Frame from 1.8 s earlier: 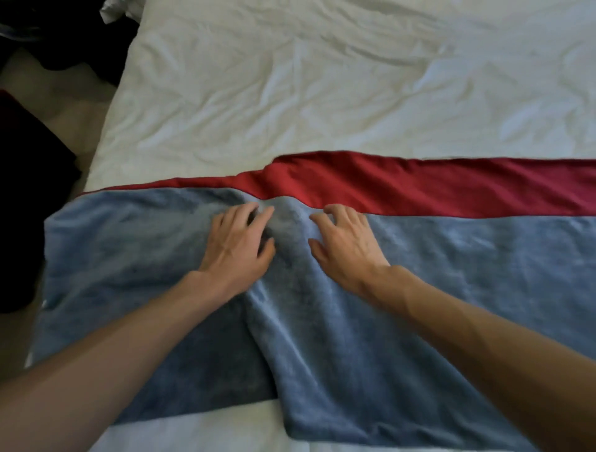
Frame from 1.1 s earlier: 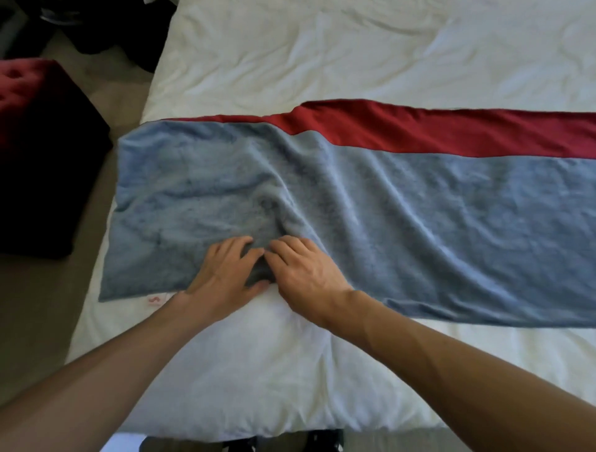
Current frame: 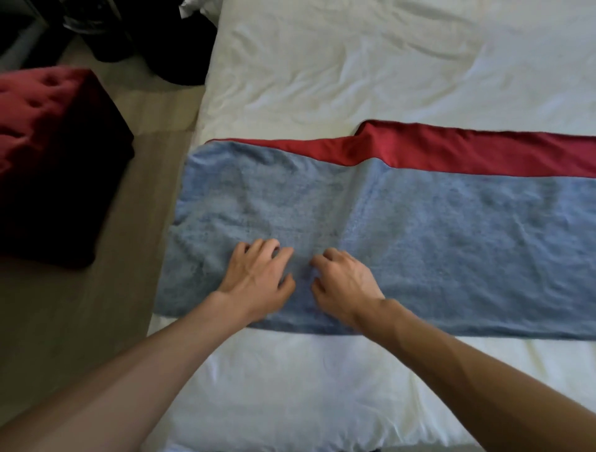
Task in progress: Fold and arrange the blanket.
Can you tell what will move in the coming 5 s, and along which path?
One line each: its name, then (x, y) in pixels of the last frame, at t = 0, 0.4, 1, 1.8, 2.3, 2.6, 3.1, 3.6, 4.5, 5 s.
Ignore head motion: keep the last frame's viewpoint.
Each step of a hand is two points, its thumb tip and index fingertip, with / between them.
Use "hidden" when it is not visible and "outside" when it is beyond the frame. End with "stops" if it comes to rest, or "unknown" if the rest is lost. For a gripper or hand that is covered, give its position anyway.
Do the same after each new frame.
blue blanket with red stripe: (410, 233) (409, 216) (385, 203) (372, 193) (366, 185) (357, 183) (345, 183) (338, 186) (324, 210) (300, 203)
left hand: (290, 275)/(284, 258) (293, 219)/(287, 204) (304, 140)/(301, 134) (325, 147)/(316, 149) (304, 118)/(302, 113) (297, 96)/(298, 101) (283, 106)/(281, 111) (269, 108)/(271, 118) (226, 161)/(232, 164) (229, 136)/(226, 139)
right hand: (315, 277)/(317, 269) (332, 221)/(332, 215) (342, 148)/(329, 136) (346, 134)/(342, 136) (343, 103)/(336, 105) (344, 106)/(338, 104) (304, 108)/(301, 110) (302, 111)/(299, 105) (245, 141)/(247, 141) (258, 150)/(260, 148)

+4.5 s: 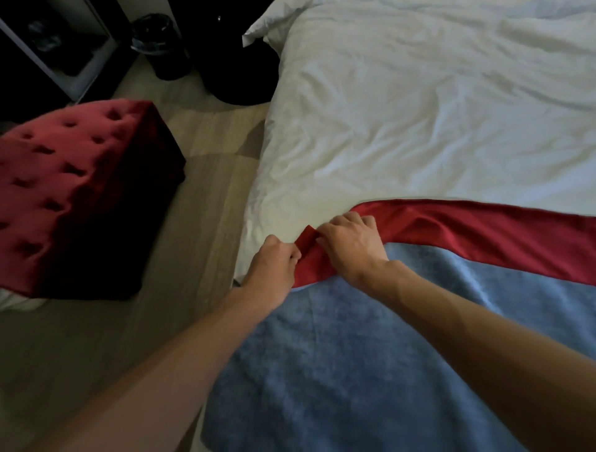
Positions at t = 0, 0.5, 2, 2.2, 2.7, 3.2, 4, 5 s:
blue blanket with red stripe: (419, 345) (390, 339) (400, 310) (399, 320) (450, 379) (472, 415) (452, 442) (507, 387)
left hand: (293, 255)/(299, 255) (298, 224)/(294, 225) (253, 206)/(241, 189) (261, 241)/(256, 212) (254, 372)/(261, 334) outside outside/(222, 446) (311, 373)/(340, 351)
right hand: (318, 234)/(318, 228) (331, 241)/(333, 235) (281, 251)/(294, 224) (286, 268)/(293, 236) (296, 399)/(289, 358) outside outside (321, 421)/(356, 421)

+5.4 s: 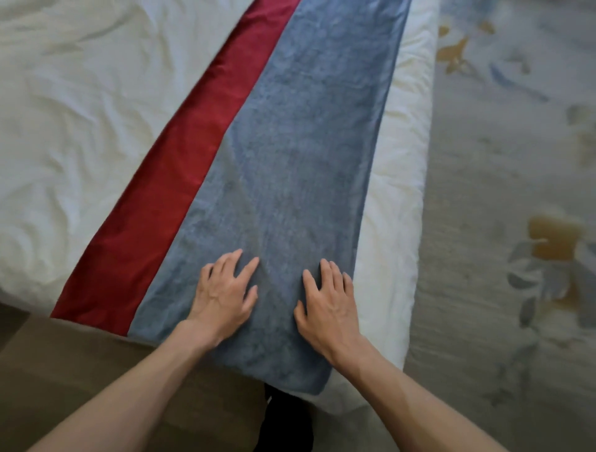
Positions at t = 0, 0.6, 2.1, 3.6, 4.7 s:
blue blanket with red stripe: (275, 168) (249, 195) (220, 194) (214, 240) (221, 255)
left hand: (255, 286)/(249, 262) (182, 308)/(184, 274) (87, 271)/(91, 259) (88, 331)/(71, 309) (83, 345)/(81, 344)
right hand: (301, 301)/(310, 273) (288, 352)/(305, 321) (293, 368)/(295, 364) (281, 440)/(277, 442) outside

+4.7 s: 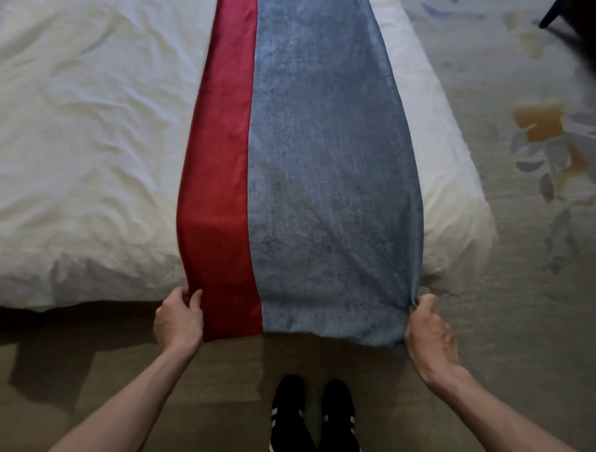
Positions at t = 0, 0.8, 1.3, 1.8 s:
blue blanket with red stripe: (298, 154) (297, 102) stops
left hand: (197, 288)/(193, 292) (189, 196)/(180, 187) (178, 186)/(177, 192) (243, 176)/(233, 151)
right hand: (412, 311)/(417, 311) (405, 181)/(420, 171) (412, 182)/(420, 183) (351, 177)/(363, 152)

